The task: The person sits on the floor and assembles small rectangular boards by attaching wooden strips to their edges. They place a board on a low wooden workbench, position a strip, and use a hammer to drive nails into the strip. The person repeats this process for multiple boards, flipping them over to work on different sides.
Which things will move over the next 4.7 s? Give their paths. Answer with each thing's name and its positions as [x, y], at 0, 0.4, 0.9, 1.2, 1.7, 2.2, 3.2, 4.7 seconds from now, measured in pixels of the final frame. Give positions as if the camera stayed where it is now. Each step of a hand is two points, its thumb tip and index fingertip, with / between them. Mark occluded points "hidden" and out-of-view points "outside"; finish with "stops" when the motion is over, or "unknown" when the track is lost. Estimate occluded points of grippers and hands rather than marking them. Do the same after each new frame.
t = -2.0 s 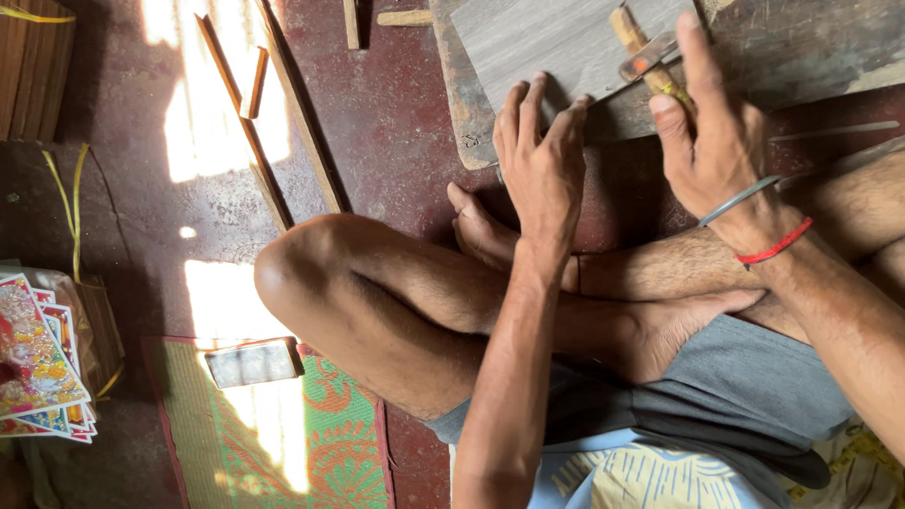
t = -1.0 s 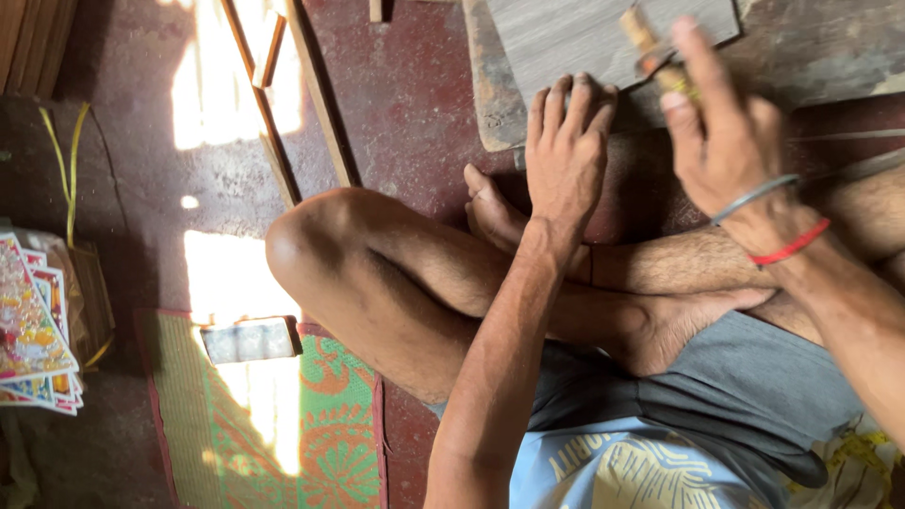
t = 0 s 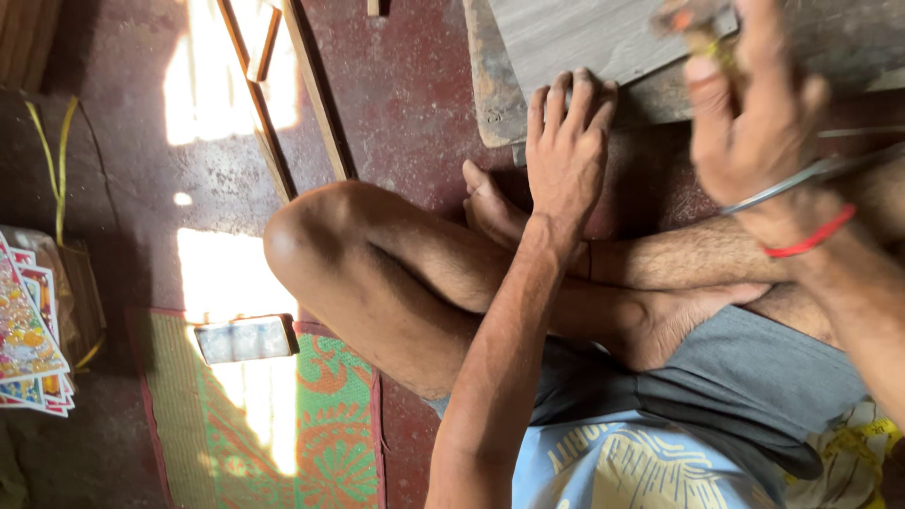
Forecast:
wooden-handled hammer: [724, 71] [722, 72] [688, 85] [755, 73] [672, 91] [845, 40] [785, 62] [785, 62]
light wood-grain board: [601, 25] [611, 23] [637, 16] [646, 21] [698, 2] outside outside outside
left hand: [591, 125]/[603, 81] [591, 123]/[606, 81] [592, 124]/[608, 79] [587, 127]/[605, 81] [590, 122]/[606, 85] [529, 85]/[495, 76] [428, 259]/[430, 241] outside
right hand: [693, 64]/outside [690, 73]/[732, 9] [687, 86]/[717, 15] [716, 80]/[752, 7] [686, 80]/[719, 9] [876, 42]/outside outside outside

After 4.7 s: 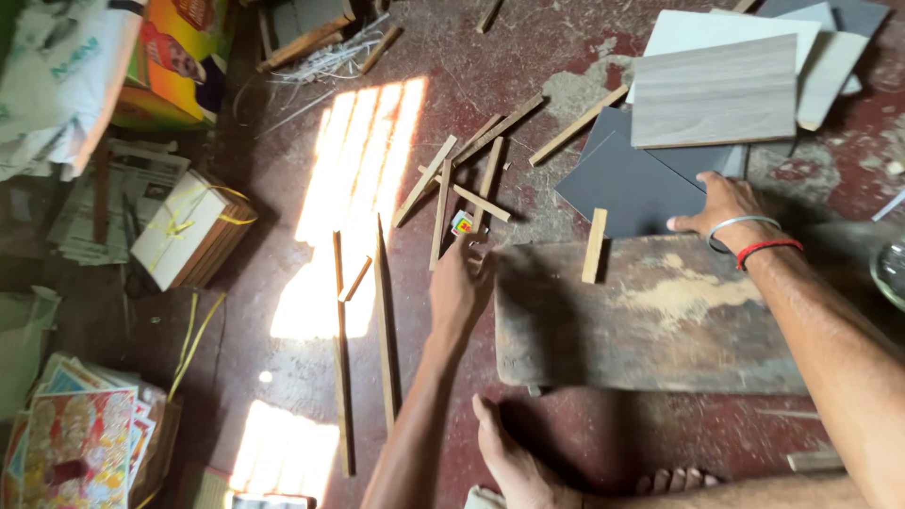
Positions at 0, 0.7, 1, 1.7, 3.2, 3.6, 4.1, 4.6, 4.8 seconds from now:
dark gray rectangular board: [653, 177] [668, 149] [671, 285] [763, 260] [676, 305] [693, 313] [686, 315] [678, 308] [671, 305]
thin wooden strip: [441, 215] [426, 199] [427, 233] [419, 237] [495, 217] stops
thin wooden strip: [474, 199] [474, 199] [474, 199] [474, 199] [432, 188] [435, 202] [440, 229] stops
thin wooden strip: [426, 180] [426, 180] [426, 180] [426, 180] [426, 180] [434, 180] [445, 180] [412, 190] [423, 191]
thin wooden strip: [471, 141] [471, 141] hidden hidden hidden hidden hidden [423, 163] [419, 161]
short pale wooden block: [595, 245] [595, 245] [595, 245] [595, 245] [571, 197] [597, 184] stops
left hand: [494, 252]/[479, 238] [452, 227]/[452, 224] [406, 258]/[410, 252] [422, 282]/[417, 274] [441, 237]/[431, 229] [467, 159]/[456, 138] [453, 164]/[452, 167] [389, 138]/[386, 137] [386, 145]/[383, 140]
right hand: [673, 226]/[704, 176] [754, 166]/[762, 164] [780, 322]/[766, 313] [799, 351]/[804, 351] [629, 373]/[620, 379] [627, 377]/[620, 379] stops

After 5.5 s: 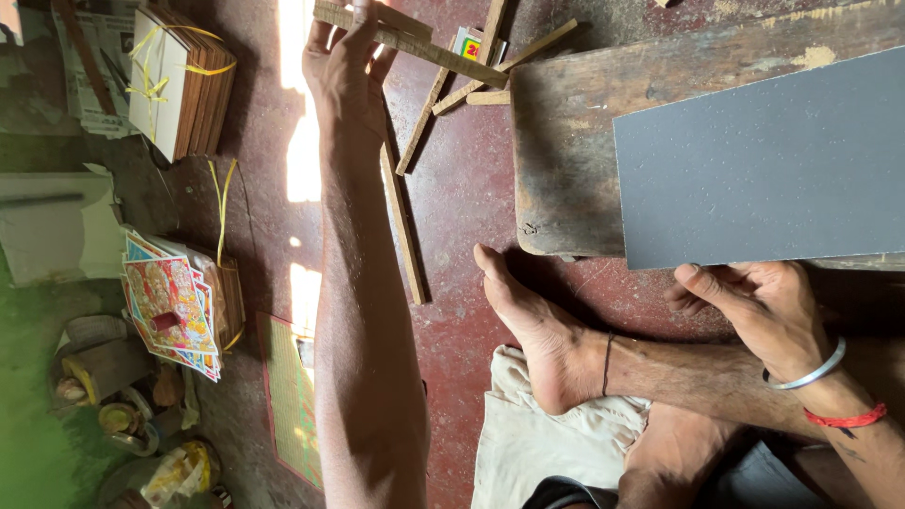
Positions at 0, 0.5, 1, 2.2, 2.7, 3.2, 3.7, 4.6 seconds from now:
dark gray rectangular board: [771, 167] [768, 167] [771, 171] [798, 170] [818, 156] outside outside [763, 85]
straight wooden strip: [492, 25] [492, 25] [492, 25] [492, 25] [495, 12] [637, 77] [693, 171] [693, 171]
thin wooden strip: [414, 47] [410, 55] [434, 21] outside stops
thin wooden strip: [385, 17] [339, 11] [316, 35] [362, 1] stops
left hand: [372, 19]/[358, 5] [366, 19]/[346, 9] [370, 18]/[358, 11] [392, 32]/[392, 32] [480, 64]/[483, 50] [538, 181]/[542, 158] [711, 411]/[707, 407] outside
right hand: [684, 276]/[679, 273] [681, 277]/[677, 278] [684, 279]/[679, 275] [700, 278]/[695, 275] [772, 255]/[723, 292] outside outside [759, 147]/[747, 162]

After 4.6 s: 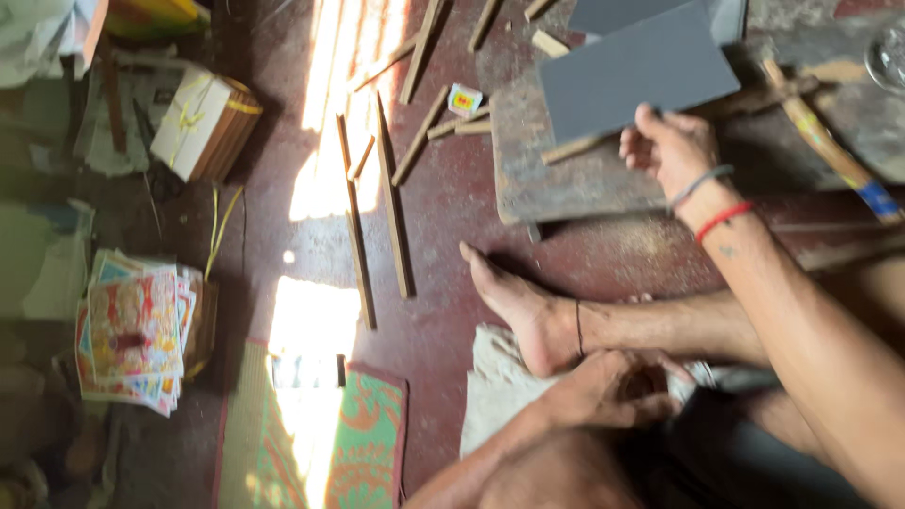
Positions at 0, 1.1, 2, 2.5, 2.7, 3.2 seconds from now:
dark gray rectangular board: [636, 76] [548, 40] [645, 87] [649, 93] [651, 97] [656, 97]
straight wooden strip: [601, 140] [626, 104] [640, 130] stops
left hand: [667, 403]/[676, 381] [484, 86]/[489, 99] [555, 109]/[555, 127] [554, 116]/[557, 131] stops
right hand: [642, 114]/[638, 128] [698, 92]/[694, 83] [756, 119]/[761, 111] [762, 129]/[768, 124] [764, 137]/[767, 133] [766, 139]/[769, 132]

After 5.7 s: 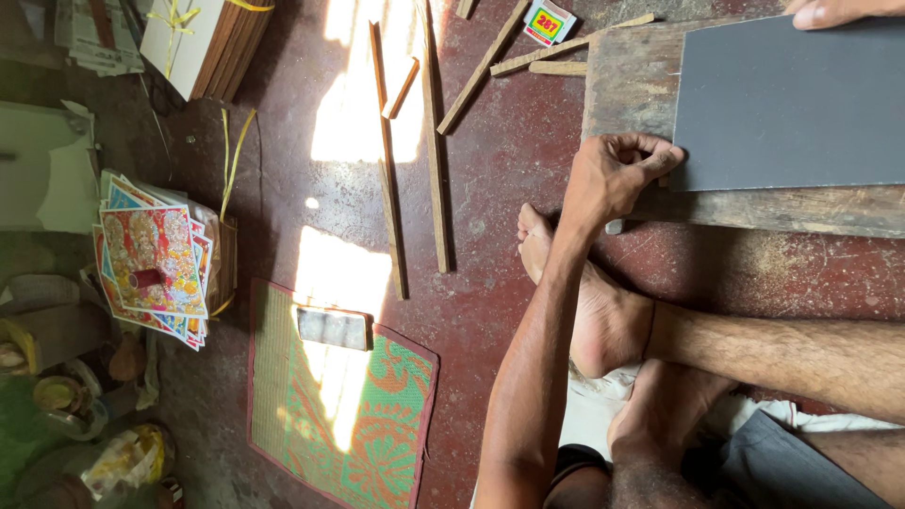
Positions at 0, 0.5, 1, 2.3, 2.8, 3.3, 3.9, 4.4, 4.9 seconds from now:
dark gray rectangular board: [806, 102] [807, 110] [805, 92] [825, 76] stops
pinch of small nails: hidden hidden hidden hidden hidden hidden outside outside [778, 278]
left hand: [676, 153]/[669, 158] [659, 156]/[657, 165] [643, 137]/[644, 145] [646, 132]/[636, 144] [640, 133]/[633, 144] [638, 133]/[631, 146] [638, 133]/[631, 141] [721, 187]/[724, 181] [776, 287]/[802, 262]

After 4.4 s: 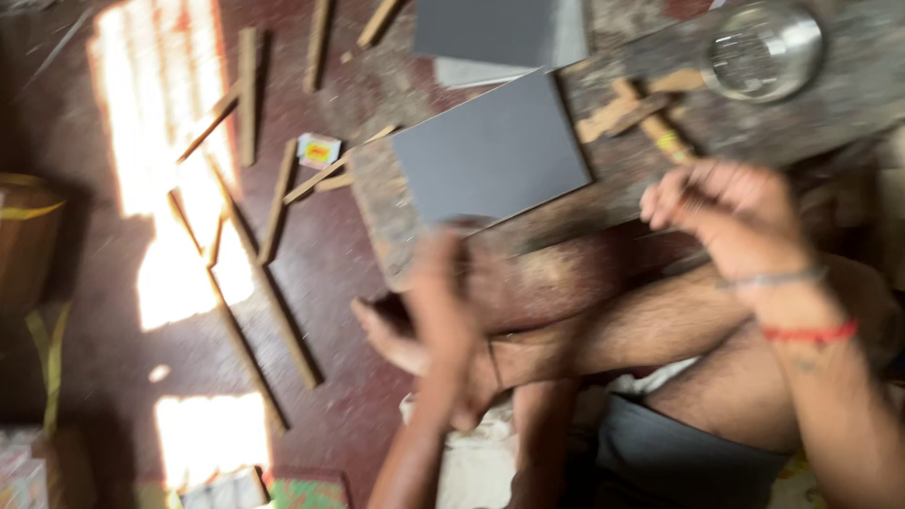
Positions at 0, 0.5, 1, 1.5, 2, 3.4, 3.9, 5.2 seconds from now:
wooden-handled hammer: [673, 144] [673, 144] [673, 144] [673, 144] [673, 144] [673, 144] [694, 162] [660, 183]
pinch of small nails: [651, 209] [561, 297] hidden hidden hidden hidden hidden hidden
left hand: [479, 250]/[483, 242] [553, 310]/[557, 285] [438, 240]/[432, 236] [410, 225]/[413, 220] [412, 225]/[416, 222] [581, 232]/[577, 224] [585, 183]/[575, 176] [582, 188]/[574, 180]
right hand: [664, 201]/[659, 198] [577, 302]/[569, 294] [625, 188]/[620, 173] [587, 161]/[584, 150] [585, 161]/[585, 149] [617, 232]/[612, 215] [681, 167]/[692, 142] [650, 189]/[654, 144]

